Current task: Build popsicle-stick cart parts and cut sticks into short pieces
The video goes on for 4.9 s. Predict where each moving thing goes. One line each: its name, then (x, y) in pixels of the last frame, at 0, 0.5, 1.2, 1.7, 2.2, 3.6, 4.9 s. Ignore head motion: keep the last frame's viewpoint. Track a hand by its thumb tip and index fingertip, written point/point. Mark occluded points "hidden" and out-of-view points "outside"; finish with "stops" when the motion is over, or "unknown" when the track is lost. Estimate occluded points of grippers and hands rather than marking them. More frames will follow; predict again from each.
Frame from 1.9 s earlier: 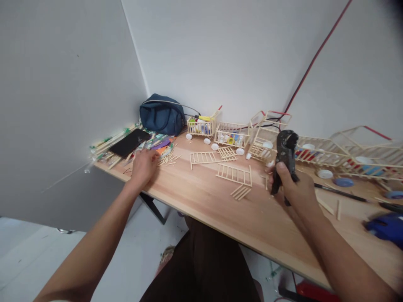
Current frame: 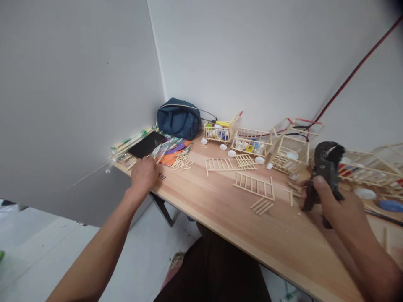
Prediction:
black cutting pliers: (326, 176) (327, 196) (329, 228) (342, 233) stops
clear and green chopstick wrapper: hidden (179, 168) (246, 195) (273, 277) (286, 301) hidden hidden
wooden chopstick: hidden hidden hidden hidden hidden (257, 219) (281, 167)
left hand: (155, 166)/(155, 168) (169, 189)/(169, 195) (219, 231)/(219, 240) (250, 285)/(246, 298) outside (256, 207)/(255, 214) unknown

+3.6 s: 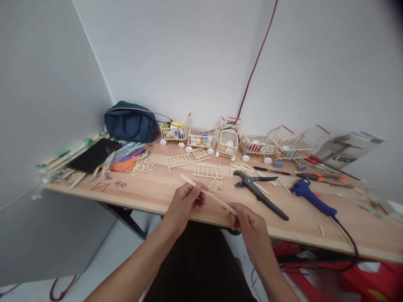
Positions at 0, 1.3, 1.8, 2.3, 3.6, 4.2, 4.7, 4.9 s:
wooden chopstick: (207, 193) hidden (164, 165) stops
wooden chopstick: (209, 195) (222, 153) (237, 144) (232, 146) (217, 153) stops
right hand: (237, 204)/(226, 211) (220, 157)/(222, 164) (233, 149)/(233, 155) (229, 150)/(229, 158) (215, 158)/(217, 165) (213, 159)/(217, 166) (212, 160)/(214, 168) (212, 161)/(215, 170)

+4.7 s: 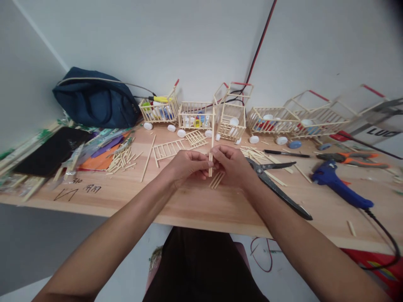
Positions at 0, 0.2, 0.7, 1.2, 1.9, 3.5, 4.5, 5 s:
black cutting pliers: (269, 182) (269, 182) (269, 182) (269, 182) (269, 182) (269, 181) (363, 181) (320, 275)
wooden chopstick: (213, 140) (215, 140) (223, 139) (226, 137) (225, 134) (211, 141) (206, 136) (222, 142)
short wooden stick: (210, 164) (210, 165) (217, 159) (218, 155) (217, 155) (199, 165) (198, 163) (220, 170)
left hand: (218, 165)/(210, 167) (219, 167)/(211, 168) (220, 172)/(219, 171) (220, 168)/(217, 171) (221, 162)/(222, 169) (199, 175)/(196, 191) (204, 172)/(203, 182) (227, 180)/(226, 190)
right hand: (211, 150)/(213, 160) (210, 152)/(215, 162) (219, 145)/(221, 154) (221, 143)/(221, 152) (217, 145)/(220, 155) (276, 192)/(281, 191) (352, 186)/(346, 196) (235, 244)/(229, 198)

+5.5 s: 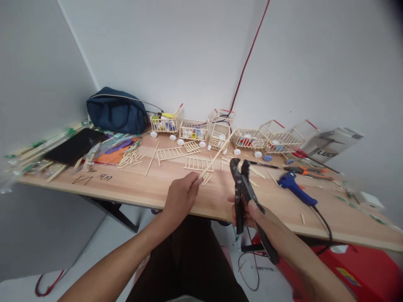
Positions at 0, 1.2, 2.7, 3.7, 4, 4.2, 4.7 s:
black cutting pliers: (244, 191) (217, 198) (205, 193) (206, 189) stops
wooden chopstick: (217, 155) (220, 171) (209, 173) (208, 167) stops
short wooden stick: (203, 173) (201, 185) hidden hidden hidden hidden hidden
left hand: (200, 180)/(197, 192) (184, 199)/(192, 197) (187, 196)/(190, 196) stops
right hand: (247, 201)/(231, 205) (217, 209)/(216, 217) (205, 201)/(219, 217) (207, 201)/(224, 211) (208, 202)/(223, 211) stops

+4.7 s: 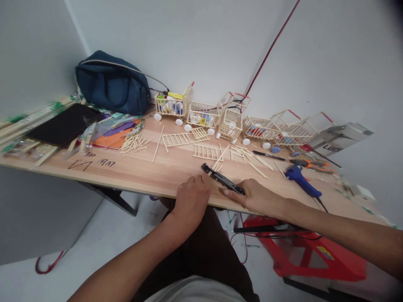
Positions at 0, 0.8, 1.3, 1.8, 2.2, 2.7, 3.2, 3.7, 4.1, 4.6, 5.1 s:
black cutting pliers: (222, 179) (254, 153) (258, 153) (249, 139) (245, 127) (245, 127) (244, 128) (241, 130) (247, 131) (246, 130) (240, 160)
wooden chopstick: (220, 159) (216, 151) (223, 146) (230, 148) (231, 145) (231, 139) (229, 139) (229, 144) (231, 142) (223, 126) (224, 134)
short wooden stick: hidden hidden hidden (226, 154) (228, 147) (226, 147) (225, 147) (225, 149) (225, 149) (215, 137) (214, 145)
left hand: (199, 184)/(203, 183) (209, 154)/(206, 159) (211, 157)/(210, 158) (234, 161)/(221, 167) (237, 150)/(225, 158) (233, 149)/(227, 158) (230, 152)/(226, 158) (230, 153)/(225, 160) (232, 151)/(228, 159) (217, 144)/(215, 154) (211, 151)/(208, 164)
right hand: (223, 195)/(237, 202) (250, 156)/(246, 173) (254, 157)/(246, 172) (234, 150)/(232, 158) (230, 141)/(231, 150) (228, 139)/(229, 149) (227, 140)/(228, 149) (226, 144)/(230, 153) (227, 143)/(230, 153) (241, 137)/(229, 146) (249, 166)/(239, 179)

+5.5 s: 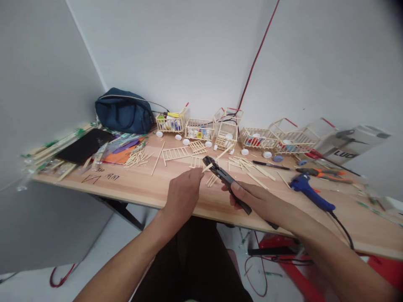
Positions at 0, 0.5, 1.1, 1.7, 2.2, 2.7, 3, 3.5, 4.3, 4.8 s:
black cutting pliers: (225, 178) (217, 180) (202, 181) (198, 183) (196, 184) (195, 185) (195, 185) (193, 185) (189, 186) (197, 181)
wooden chopstick: (219, 157) (215, 162) (202, 168) (195, 171) (193, 172) (191, 173) (191, 174) (189, 174) (185, 174) hidden
short wooden stick: (206, 169) (201, 174) (191, 178) (188, 180) (186, 181) (185, 183) (184, 183) (183, 184) (179, 184) (162, 175)
left hand: (200, 176)/(200, 181) (190, 183)/(192, 185) (178, 191)/(182, 191) (176, 195)/(180, 195) (174, 194)/(179, 195) (172, 196)/(177, 196) (171, 196)/(176, 197) (170, 197)/(174, 198) (166, 196)/(171, 198) (160, 183)/(160, 193)
right hand: (232, 185)/(225, 194) (219, 191)/(219, 199) (203, 188)/(217, 205) (198, 189)/(215, 206) (198, 190)/(213, 207) (197, 191)/(212, 206) (196, 192)/(211, 207) (195, 192)/(210, 208) (189, 192)/(208, 206) (199, 186)/(217, 203)

